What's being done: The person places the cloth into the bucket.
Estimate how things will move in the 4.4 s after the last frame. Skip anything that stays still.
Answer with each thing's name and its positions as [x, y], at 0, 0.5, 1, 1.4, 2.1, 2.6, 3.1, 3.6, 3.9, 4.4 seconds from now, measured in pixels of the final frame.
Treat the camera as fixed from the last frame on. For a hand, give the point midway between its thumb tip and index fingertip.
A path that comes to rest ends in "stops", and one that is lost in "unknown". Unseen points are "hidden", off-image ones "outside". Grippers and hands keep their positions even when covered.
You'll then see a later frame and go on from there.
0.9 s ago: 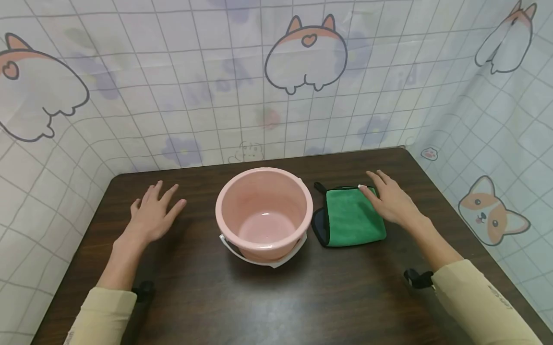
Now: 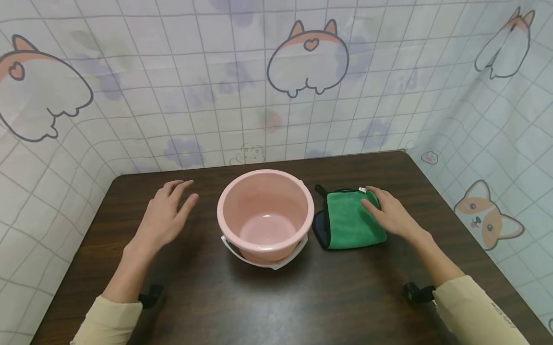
green cloth with black trim: [353, 219] [353, 219] [353, 219] [353, 219] [351, 221] [350, 220] [349, 219] [347, 214] [346, 210] [348, 201]
left hand: [198, 187] [205, 187] [212, 188] [220, 192] [226, 194] stops
right hand: [360, 192] [361, 195] [357, 203] [356, 206] [354, 207] [353, 210] [353, 209] [351, 200] [348, 195] [350, 184]

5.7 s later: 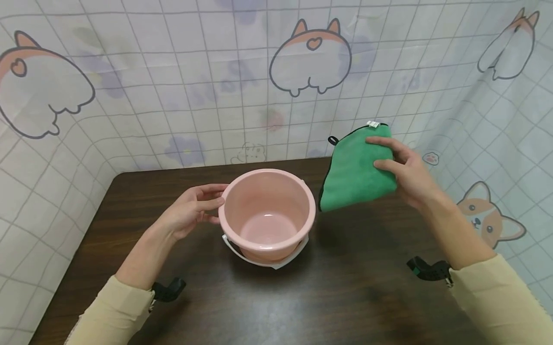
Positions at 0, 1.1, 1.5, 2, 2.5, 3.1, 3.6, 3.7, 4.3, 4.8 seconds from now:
green cloth with black trim: [358, 170] [345, 153] [333, 155] [319, 162] [301, 182] [290, 196] [285, 201] [284, 202] [277, 209] [275, 214]
right hand: [364, 151] [353, 135] [342, 136] [327, 143] [307, 162] [293, 175] [286, 182] [285, 183] [274, 192] [269, 203]

